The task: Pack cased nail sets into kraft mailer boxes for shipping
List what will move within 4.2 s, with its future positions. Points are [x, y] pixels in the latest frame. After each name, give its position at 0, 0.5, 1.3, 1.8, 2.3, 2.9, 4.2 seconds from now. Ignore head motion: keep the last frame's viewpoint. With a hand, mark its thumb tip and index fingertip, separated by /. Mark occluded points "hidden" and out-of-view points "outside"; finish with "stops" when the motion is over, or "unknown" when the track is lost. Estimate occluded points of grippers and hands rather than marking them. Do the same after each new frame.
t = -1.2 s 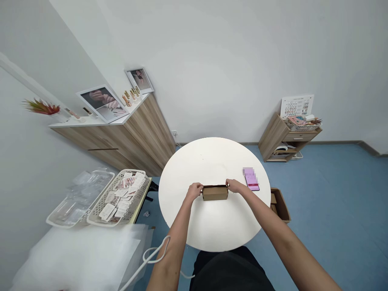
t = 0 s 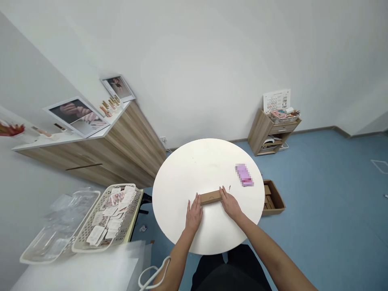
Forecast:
kraft mailer box: [210, 197] [230, 196] [296, 200] [271, 199] [266, 203] [274, 198] hidden
left hand: [200, 208]/[201, 195] [221, 196]/[217, 194] [289, 201]/[279, 197] [265, 198]/[264, 198] [262, 204]/[263, 202] [280, 207]/[280, 203] outside
right hand: [225, 201]/[220, 189] [247, 202]/[240, 195] [313, 212]/[305, 197] [279, 204]/[275, 199] [270, 205]/[266, 201] [282, 200]/[280, 200] [193, 249]/[192, 251]

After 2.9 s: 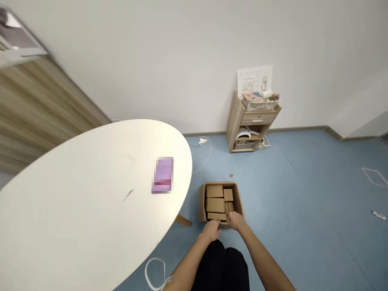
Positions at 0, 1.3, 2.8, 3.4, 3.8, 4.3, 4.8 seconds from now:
right hand: [229, 219]/[227, 218] outside outside outside outside unknown

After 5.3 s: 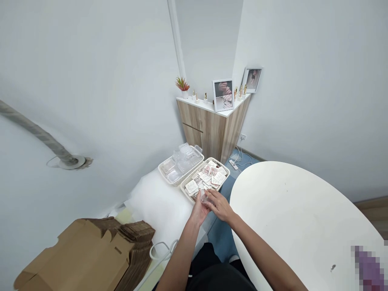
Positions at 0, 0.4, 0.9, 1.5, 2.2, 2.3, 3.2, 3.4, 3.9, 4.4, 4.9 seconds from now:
clear plastic nail case: [205, 197] [204, 197] [205, 195] [203, 193] [202, 191] [201, 192] [190, 186] [191, 185] [222, 188] [264, 203] [294, 221]
dark press-on nail card: hidden hidden hidden hidden hidden hidden [210, 170] [209, 169] [224, 192] [266, 211] [295, 223]
left hand: [202, 190]/[211, 190] [200, 191]/[210, 191] [203, 186]/[207, 185] [204, 186]/[203, 183] [199, 193]/[198, 187] [199, 192]/[198, 188] [187, 179]/[187, 182] [187, 177]/[187, 179] [219, 176]/[217, 177] [262, 191]/[257, 191] [289, 216]/[290, 215]
right hand: [206, 203]/[203, 191] [206, 201]/[202, 191] [206, 188]/[202, 186] [205, 194]/[200, 186] [208, 185]/[204, 187] [205, 185]/[201, 188] [212, 173]/[209, 169] [208, 171]/[206, 171] [220, 187]/[215, 184] [277, 202]/[274, 193] [306, 222]/[296, 213]

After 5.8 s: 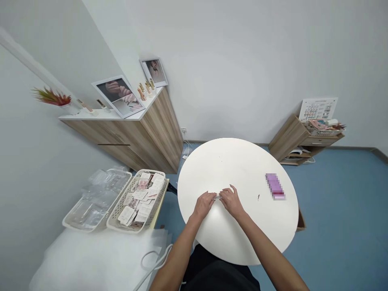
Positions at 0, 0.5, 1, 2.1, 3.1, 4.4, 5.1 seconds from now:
clear plastic nail case: [218, 196] [194, 192] [164, 187] [234, 195] [234, 181] stops
dark press-on nail card: [205, 193] [194, 192] [164, 187] [234, 195] [234, 181] stops
cased pink nail set: hidden hidden [144, 186] [221, 195] [218, 182] stops
white foam wrap sheet: hidden hidden hidden hidden hidden [107, 281] [175, 238]
left hand: [214, 198]/[219, 195] [168, 191]/[169, 184] [147, 189]/[142, 183] [221, 204]/[226, 194] [226, 196]/[223, 185] outside [215, 230]/[216, 216]
right hand: [223, 197]/[219, 197] [201, 192]/[194, 189] [170, 187]/[163, 186] [241, 202]/[232, 195] [234, 196]/[232, 185] [161, 261]/[155, 253] [208, 212]/[209, 203]

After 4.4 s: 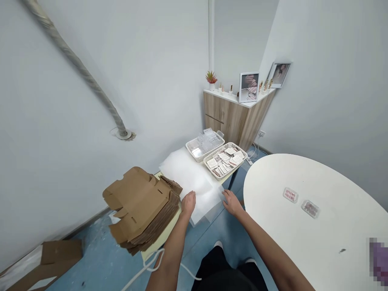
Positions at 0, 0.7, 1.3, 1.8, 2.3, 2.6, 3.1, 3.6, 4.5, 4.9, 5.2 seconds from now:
clear plastic nail case: [310, 209] [310, 209] [310, 209] [310, 209] [310, 203] [304, 204] [283, 209] [275, 214] [276, 214] hidden hidden
dark press-on nail card: [310, 209] [310, 209] [310, 209] [310, 209] [310, 203] [304, 204] [283, 209] [275, 214] hidden hidden hidden
white foam wrap sheet: [195, 183] [251, 193] [289, 222] [280, 206] [276, 207] [276, 208] [273, 201] [276, 203] [274, 197] [275, 197] [284, 206]
left hand: [194, 194]/[196, 194] [289, 215]/[294, 207] [316, 263]/[314, 267] [279, 232]/[280, 230] [272, 237]/[283, 225] [273, 237]/[284, 225] [275, 239]/[281, 224] [273, 231]/[275, 233] [270, 221]/[278, 212] [271, 216]/[277, 212] [283, 226]/[283, 225]
right hand: [224, 201]/[221, 193] [289, 197]/[285, 194] [332, 254]/[326, 249] [309, 245]/[307, 237] [310, 218]/[313, 209] [310, 212]/[313, 201] [290, 218]/[289, 203] [284, 235]/[282, 221] [287, 212]/[284, 207] [286, 221]/[278, 212] [294, 232]/[288, 229]

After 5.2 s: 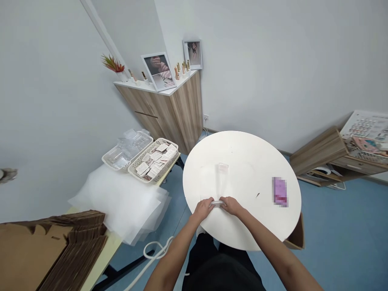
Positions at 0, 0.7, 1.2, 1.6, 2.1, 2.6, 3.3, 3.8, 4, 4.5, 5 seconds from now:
white foam wrap sheet: [214, 186] [217, 191] [218, 192] [217, 200] [218, 205] [219, 201] [220, 197] [220, 196] [221, 197] [220, 196] [219, 194]
left hand: [213, 205]/[214, 203] [214, 202]/[216, 198] [215, 212]/[218, 201] [214, 204]/[213, 203] [205, 203]/[197, 199] [208, 208]/[207, 208] [220, 219]/[224, 207] [220, 220]/[223, 203] [219, 216]/[220, 200] [216, 216]/[221, 205] [217, 207]/[221, 199]
right hand: [223, 205]/[220, 204] [223, 206]/[220, 197] [223, 213]/[218, 201] [223, 202]/[222, 201] [230, 203]/[236, 199] [231, 209]/[231, 208] [226, 210]/[224, 208] [226, 213]/[224, 205] [227, 220]/[221, 207] [224, 214]/[217, 204] [224, 207]/[219, 201]

